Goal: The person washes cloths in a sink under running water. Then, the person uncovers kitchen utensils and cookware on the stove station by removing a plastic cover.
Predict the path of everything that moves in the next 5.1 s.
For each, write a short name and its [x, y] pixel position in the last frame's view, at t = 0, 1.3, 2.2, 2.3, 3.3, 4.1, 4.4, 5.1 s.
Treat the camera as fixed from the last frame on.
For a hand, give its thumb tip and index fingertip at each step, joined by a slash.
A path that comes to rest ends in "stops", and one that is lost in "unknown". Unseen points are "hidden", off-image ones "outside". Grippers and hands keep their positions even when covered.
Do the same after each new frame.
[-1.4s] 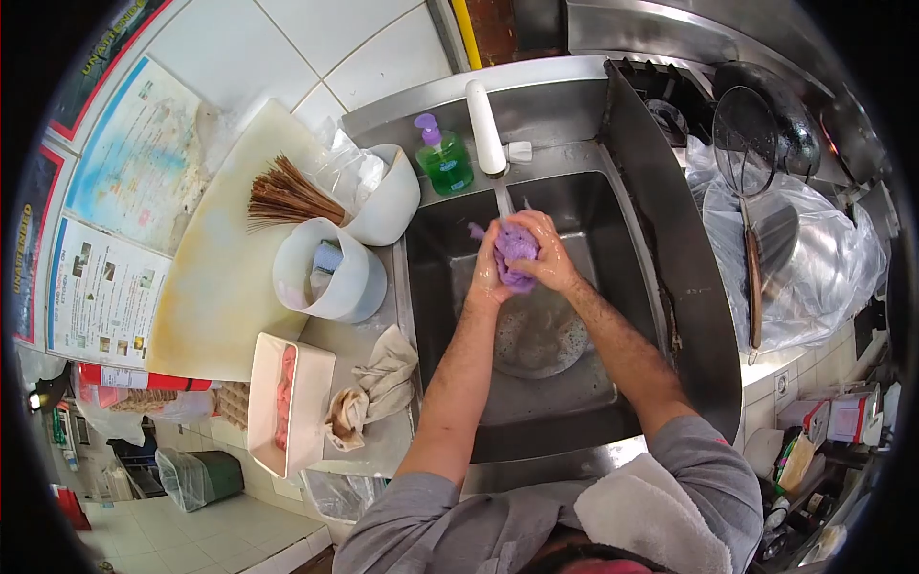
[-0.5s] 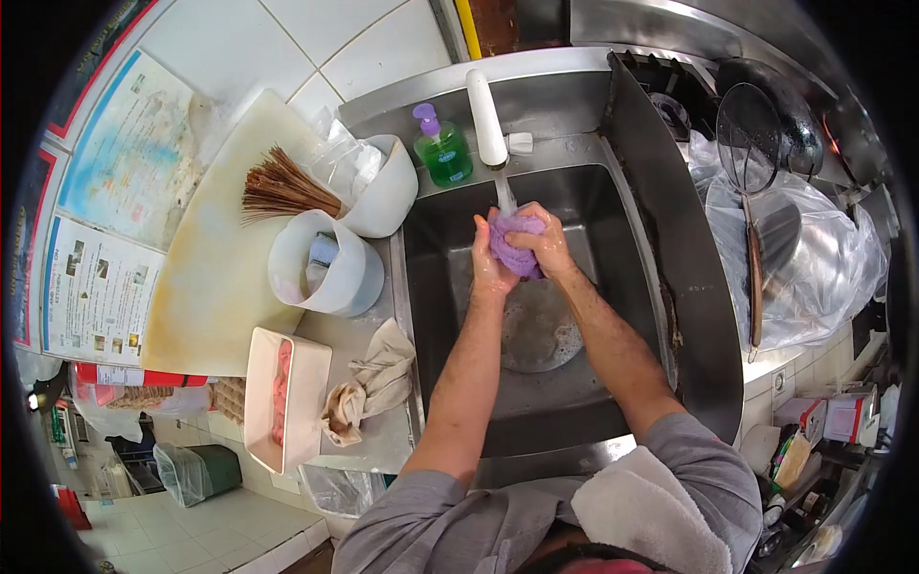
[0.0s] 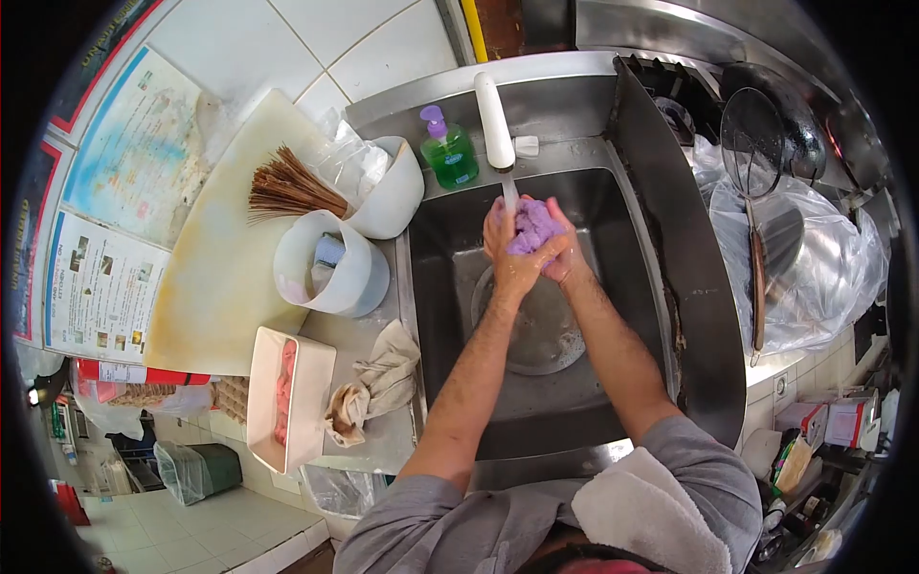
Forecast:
purple cloth: [534, 227] [506, 227] [529, 237] [523, 237] [484, 303] [527, 366] [566, 379] outside
left hand: [559, 240]/[521, 204] [500, 216]/[492, 214] [549, 237]/[524, 204] [542, 226]/[521, 202] [480, 285]/[497, 282] [555, 391]/[551, 395] [617, 399]/[624, 395] [673, 357]/[667, 342]
right hand: [548, 202]/[519, 204] [509, 220]/[508, 217] [544, 217]/[529, 211] [534, 216]/[520, 212] [492, 317]/[494, 302] [516, 456]/[520, 452] [588, 472]/[595, 463] outside

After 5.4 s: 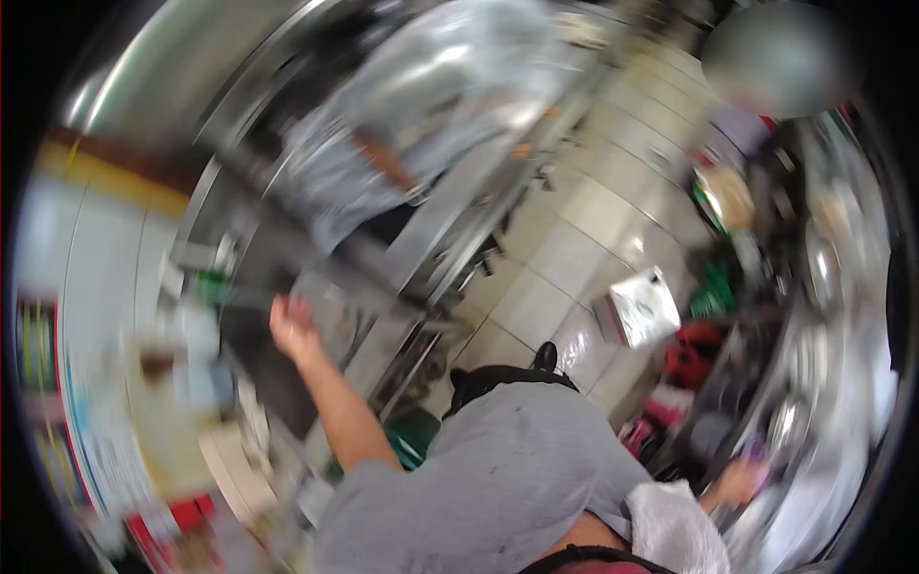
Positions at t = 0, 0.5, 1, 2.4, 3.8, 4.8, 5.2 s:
thin brown cloth: hidden [326, 334] [336, 323] [227, 299] [269, 279] [227, 299] [252, 311]
left hand: [278, 300]/[282, 298] [308, 332]/[307, 330] [333, 311]/[336, 311] [217, 299]/[226, 286] [249, 314]/[261, 302] [217, 290]/[217, 281] [252, 298]/[248, 296]
right hand: [755, 453]/[770, 463] [776, 403]/[793, 413] [294, 338]/[289, 329] [224, 295]/[222, 295] [228, 309]/[231, 309] [219, 296]/[223, 291] [261, 328]/[256, 323]

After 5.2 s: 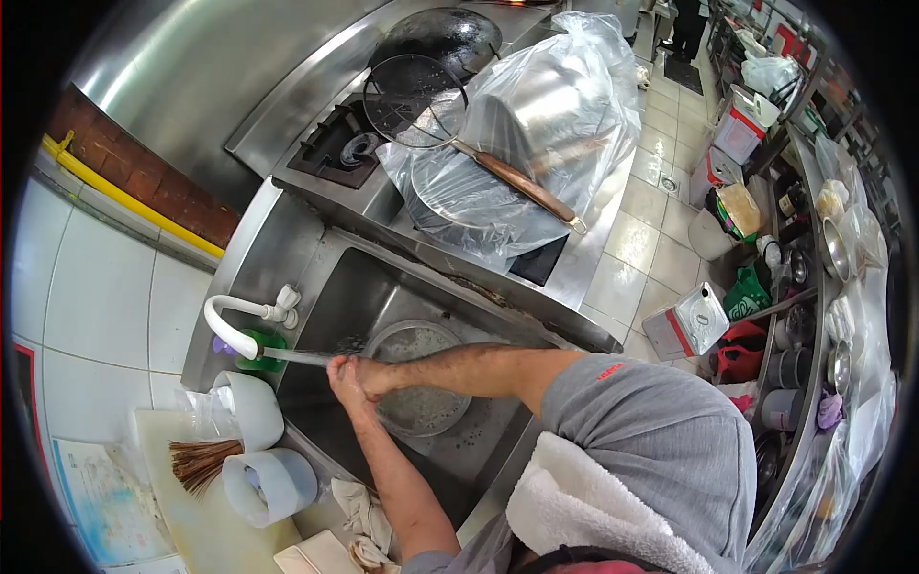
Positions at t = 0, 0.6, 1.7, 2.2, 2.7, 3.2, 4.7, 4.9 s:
thin brown cloth: [353, 376] [476, 424] hidden hidden hidden hidden hidden hidden
black wok: [438, 47] [438, 47] [438, 47] [438, 47] [438, 47] [438, 47] [450, 10] [439, 6]
left hand: [353, 358]/[344, 356] [406, 403]/[417, 372] [705, 200]/[693, 193] [694, 142]/[689, 139] [687, 109]/[675, 107] [623, 29]/[605, 10] [605, 51]/[585, 43] unknown
right hand: [360, 398]/[352, 392] [498, 447]/[473, 404] [856, 344]/[864, 342] [796, 293]/[798, 286] [777, 254]/[778, 249] [715, 103]/[710, 97] [487, 23]/[489, 30] [472, 10]/[473, 18]

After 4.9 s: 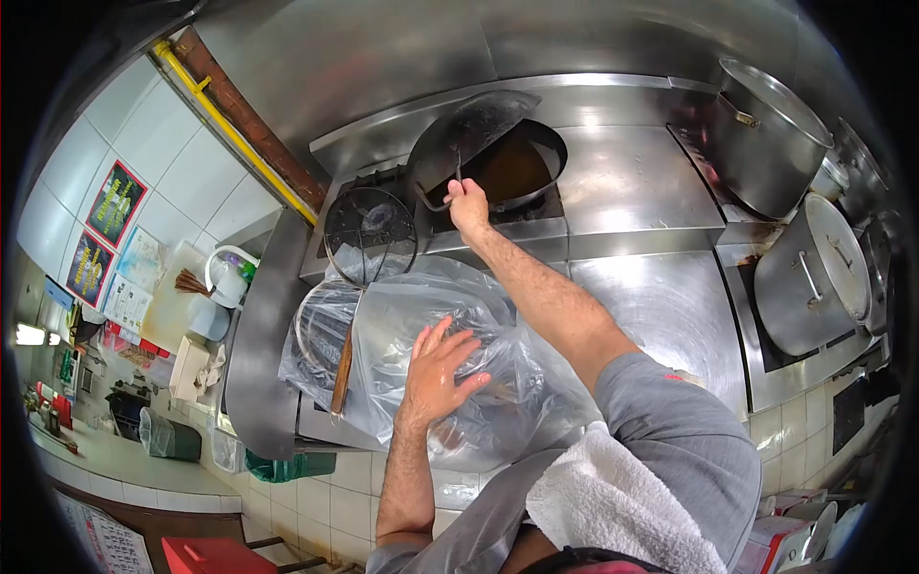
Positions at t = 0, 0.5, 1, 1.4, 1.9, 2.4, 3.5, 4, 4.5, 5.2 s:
black wok: [468, 139] [441, 120] [412, 118] [371, 128] [334, 189] [336, 204] [350, 198] [353, 195] stops
wire skimmer with wooden handle: [363, 283] [363, 283] [369, 285] [329, 300] [292, 345] [281, 355] [277, 352] [280, 337] [280, 239] [720, 353]
right hand: [451, 181]/[450, 191] [402, 160]/[410, 154] [411, 104]/[408, 102] [350, 107]/[345, 103] [266, 218]/[270, 215] [315, 253]/[312, 249] [348, 250]/[337, 240] [315, 246]/[313, 237] [354, 399]/[346, 332] [681, 466]/[703, 437]

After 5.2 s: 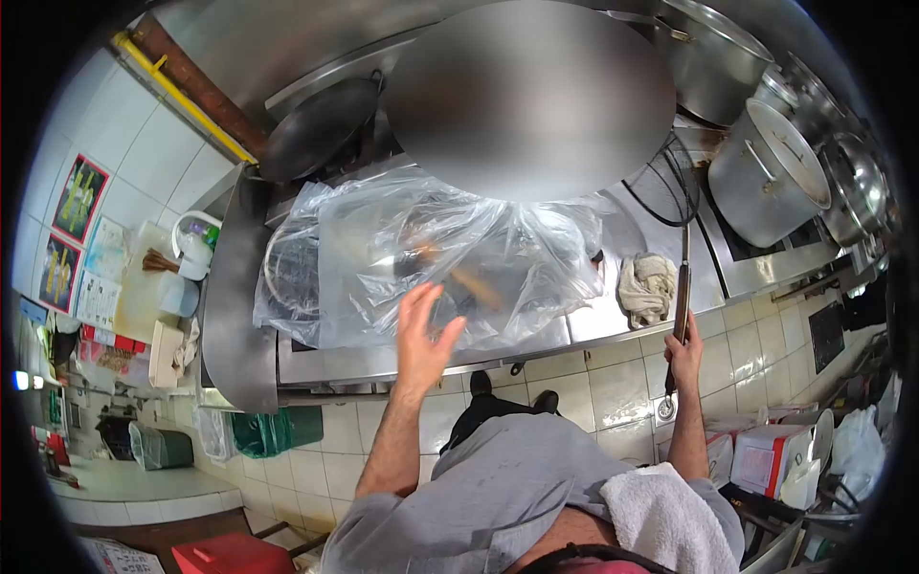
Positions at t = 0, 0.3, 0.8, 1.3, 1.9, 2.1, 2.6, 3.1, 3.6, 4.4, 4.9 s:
wire skimmer with wooden handle: [684, 224] [656, 192] [620, 183] [637, 217] [650, 203] [657, 204] stops
large clear plastic bag: [452, 265] [452, 265] [452, 265] [451, 261] [422, 280] [425, 274] [428, 260] [421, 271] [402, 214] [409, 197] [393, 248]
stainless steel pot: [388, 258] [388, 258] [388, 258] [388, 258] [388, 258] [388, 258] [388, 258] [388, 258] [388, 258] [416, 224] [409, 222]
wooden spatula: [462, 278] [462, 278] [462, 278] [462, 278] [462, 278] [462, 278] [462, 278] [462, 278] [462, 278] [462, 256] [471, 279]
steel ladle with dark handle: hidden hidden hidden [533, 269] [533, 269] [533, 269] [533, 269] [533, 269] [533, 269] [507, 235] [513, 203]
steel utensil with reddish wooden handle: hidden hidden hidden [534, 274] [534, 274] [534, 274] [534, 274] [534, 274] [534, 274] [520, 247] [520, 220]
left hand: [462, 322]/[440, 289] [470, 343]/[456, 308] [431, 327]/[410, 298] [375, 303]/[372, 307] [541, 343]/[551, 334] [489, 321]/[498, 296] [385, 241]/[363, 205] [322, 303]/[317, 303] [389, 271]/[383, 268] [374, 205]/[359, 223] [360, 207]/[346, 232]
right hand: [670, 339]/[685, 309] [648, 271]/[651, 255] [614, 237]/[629, 222] [521, 318]/[513, 299] [623, 298]/[626, 270] [626, 294]/[628, 273] [513, 301]/[510, 292] [478, 328]/[470, 307] [401, 185]/[393, 160] [565, 251]/[554, 229] [514, 242]/[501, 228]

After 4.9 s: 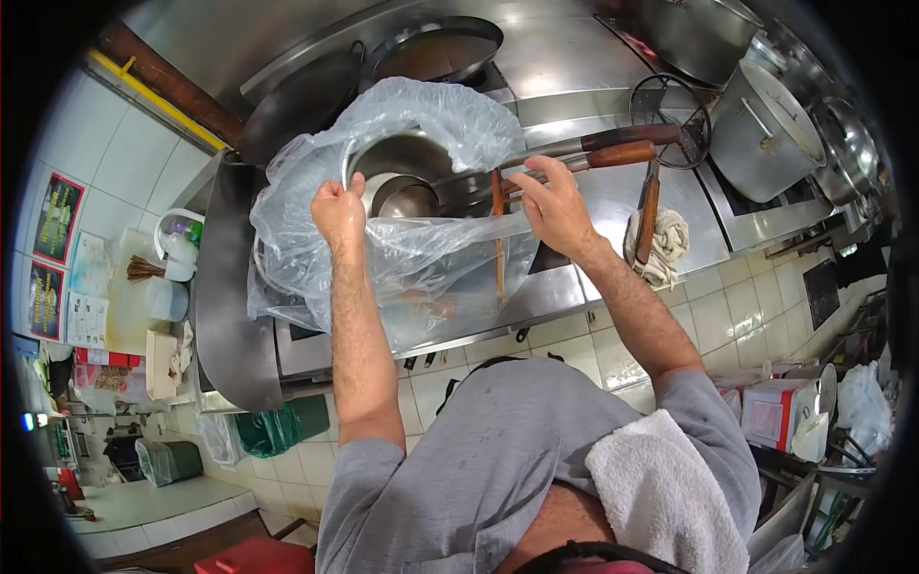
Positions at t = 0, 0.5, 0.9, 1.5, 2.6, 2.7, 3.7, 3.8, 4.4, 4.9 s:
large clear plastic bag: [395, 215] [392, 241] [392, 241] [392, 241] [363, 222] [381, 225] [417, 216] [418, 215] [424, 188] [447, 127]
stainless steel pot: [409, 187] [375, 202] [380, 204] [367, 206] [417, 205] [466, 202] [543, 16] [543, 11] outside outside
wooden spatula: [498, 232] [446, 224] [437, 225] [369, 218] [430, 247] [483, 247] [540, 6] outside outside outside
steel ladle with dark handle: [531, 154] [472, 134] [460, 131] [455, 126] [555, 154] [617, 157] outside outside outside outside
steel utensil with reddish wooden handle: [537, 172] [481, 148] [468, 143] [467, 139] [568, 168] [631, 175] outside outside outside outside
large wire whisk: hidden hidden hidden hidden hidden hidden [481, 230] [482, 228] [454, 199] [392, 59]
left hand: [358, 173]/[344, 201] [316, 197]/[307, 217] [328, 215]/[315, 213] [392, 252]/[370, 244] [331, 127]/[316, 107] [367, 141]/[349, 119] [483, 185]/[473, 171] [488, 181]/[472, 165] [430, 178]/[418, 174] [248, 51]/[272, 63]
right hand: [531, 196]/[518, 182] [472, 272]/[484, 274] [447, 257]/[449, 238] [427, 230]/[424, 214] [524, 232]/[528, 198] [588, 246]/[590, 209] [562, 12]/[587, 14] [557, 3]/[587, 8] [482, 217]/[454, 183] [470, 199]/[443, 132]

